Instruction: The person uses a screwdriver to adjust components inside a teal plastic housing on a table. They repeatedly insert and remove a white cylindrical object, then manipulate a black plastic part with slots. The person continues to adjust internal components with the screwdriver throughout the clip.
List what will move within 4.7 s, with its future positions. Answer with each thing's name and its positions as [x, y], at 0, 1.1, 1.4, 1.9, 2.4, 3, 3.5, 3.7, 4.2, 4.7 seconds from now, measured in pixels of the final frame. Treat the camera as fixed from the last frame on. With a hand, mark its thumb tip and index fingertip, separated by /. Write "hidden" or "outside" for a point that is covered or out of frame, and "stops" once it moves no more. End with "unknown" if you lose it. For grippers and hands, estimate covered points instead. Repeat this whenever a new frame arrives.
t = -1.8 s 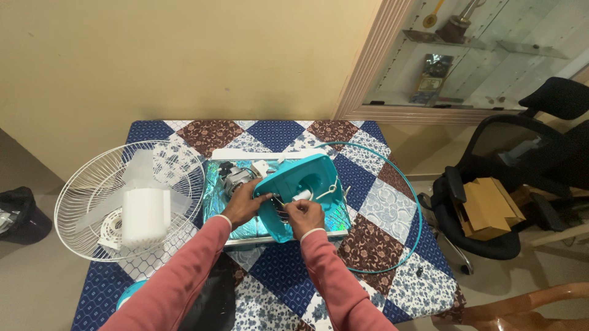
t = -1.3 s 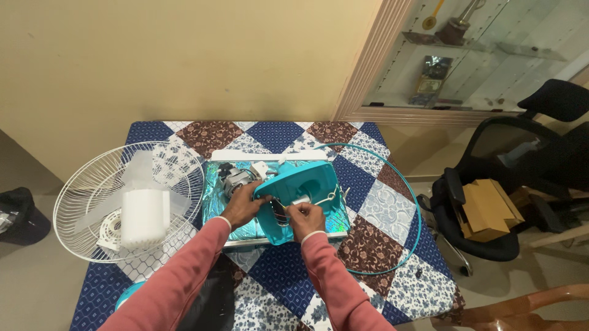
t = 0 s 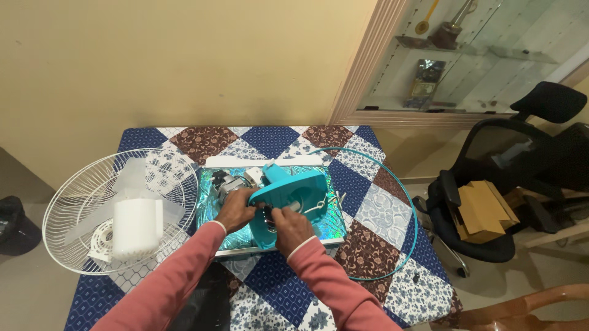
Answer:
right hand: [280, 223]/[276, 217] [278, 210]/[285, 208] [281, 218]/[276, 213] [275, 215]/[278, 208] [278, 215]/[280, 212] [281, 210]/[281, 209] [288, 218]/[280, 204] [283, 217]/[276, 204] [279, 216]/[283, 210] [278, 213]/[277, 208]

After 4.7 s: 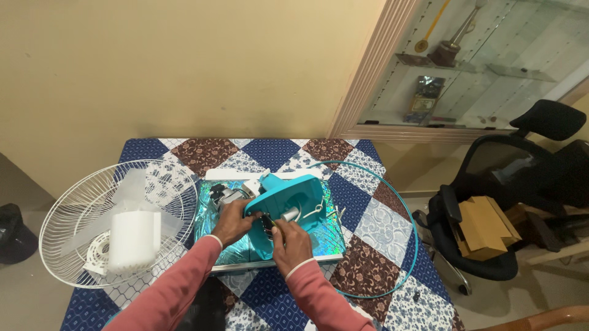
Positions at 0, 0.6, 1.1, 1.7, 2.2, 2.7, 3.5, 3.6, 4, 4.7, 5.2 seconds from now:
right hand: [276, 229]/[276, 224] [280, 234]/[273, 218] [279, 224]/[281, 216] [276, 225]/[278, 228] [279, 231]/[274, 220] [279, 227]/[283, 223] [278, 224]/[272, 232] [278, 225]/[272, 232] [280, 236]/[280, 229] [279, 225]/[275, 237] [275, 223]/[277, 228]

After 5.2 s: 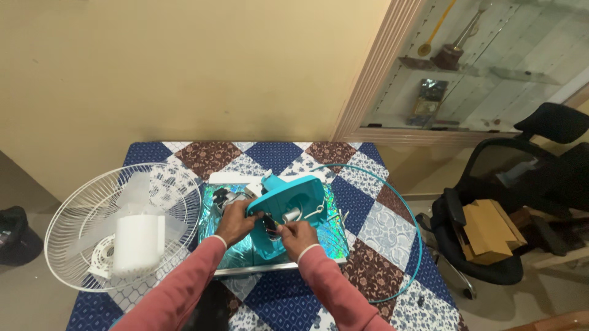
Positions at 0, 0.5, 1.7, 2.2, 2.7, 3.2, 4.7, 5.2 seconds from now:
yellow-handled screwdriver: [279, 225] [275, 222] [276, 223] [284, 225] [278, 215] [287, 211] [281, 210] [281, 210]
left hand: [260, 213]/[264, 203] [261, 214]/[264, 202] [265, 217]/[267, 210] [249, 218]/[259, 205] [252, 213]/[257, 206] stops
right hand: [279, 226]/[281, 232] [284, 240]/[279, 226] [279, 234]/[272, 229] [279, 229]/[282, 226] [267, 213]/[272, 219] [275, 207]/[277, 209] [267, 207]/[274, 213] [266, 212]/[271, 210]

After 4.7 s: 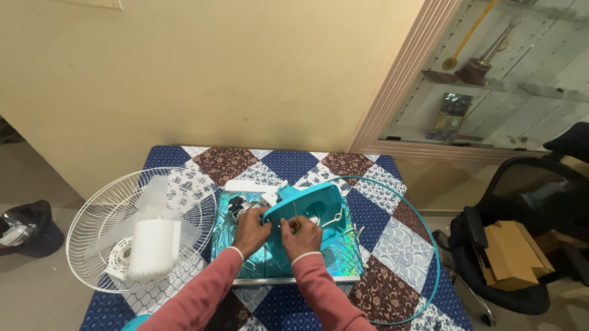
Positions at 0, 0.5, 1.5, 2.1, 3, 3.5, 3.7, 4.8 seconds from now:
teal plastic fan base housing: [303, 219] [302, 221] [302, 227] [302, 229] [302, 231] [303, 232] [302, 233] [304, 241]
yellow-handled screwdriver: [296, 223] [297, 223] [296, 228] [295, 231] [297, 232] [298, 233] [297, 232] [306, 239]
left hand: [269, 222]/[273, 213] [268, 224]/[274, 214] [269, 227]/[272, 214] [269, 230]/[275, 217] [269, 233]/[275, 218] [269, 235]/[275, 220] [270, 236]/[276, 221] [269, 240]/[277, 226]
right hand: [283, 220]/[289, 226] [282, 225]/[286, 222] [282, 227]/[287, 226] [283, 233]/[287, 230] [282, 234]/[288, 233] [283, 234]/[289, 232] [284, 235]/[289, 231] [286, 239]/[290, 243]

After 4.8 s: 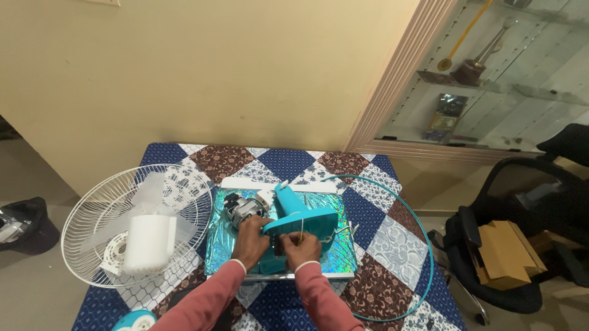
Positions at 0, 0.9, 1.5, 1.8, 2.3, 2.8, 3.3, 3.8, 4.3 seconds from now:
yellow-handled screwdriver: [302, 235] [280, 254] [255, 256] [237, 270] [180, 286] [174, 319] outside outside outside
left hand: [264, 236]/[273, 222] [256, 248]/[257, 223] [228, 272]/[227, 266] [211, 286]/[210, 280] [145, 312]/[149, 302] outside outside outside outside
right hand: [282, 235]/[285, 239] [264, 251]/[261, 247] [230, 269]/[239, 259] [215, 287]/[225, 278] [150, 305]/[164, 288] outside/[157, 310] outside outside outside

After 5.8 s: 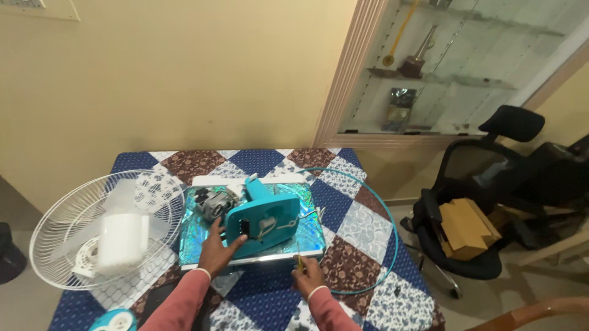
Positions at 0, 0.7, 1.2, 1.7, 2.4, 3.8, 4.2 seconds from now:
teal plastic fan base housing: [262, 225] [262, 226] [269, 227] [264, 201] [259, 200] [266, 201] [266, 201]
yellow-handled screwdriver: [300, 262] [277, 264] [277, 263] [289, 244] [277, 234] [283, 235] [283, 234]
left hand: [245, 238]/[217, 217] [248, 235]/[234, 226] [260, 234]/[251, 233] [249, 209]/[245, 207] [241, 203]/[242, 208] [251, 205]/[246, 208] [252, 205]/[248, 208]
right hand: [295, 272]/[295, 258] [275, 271]/[273, 262] [275, 271]/[274, 261] [284, 244]/[284, 239] [270, 229]/[274, 230] [280, 231]/[283, 233] [279, 232]/[284, 233]

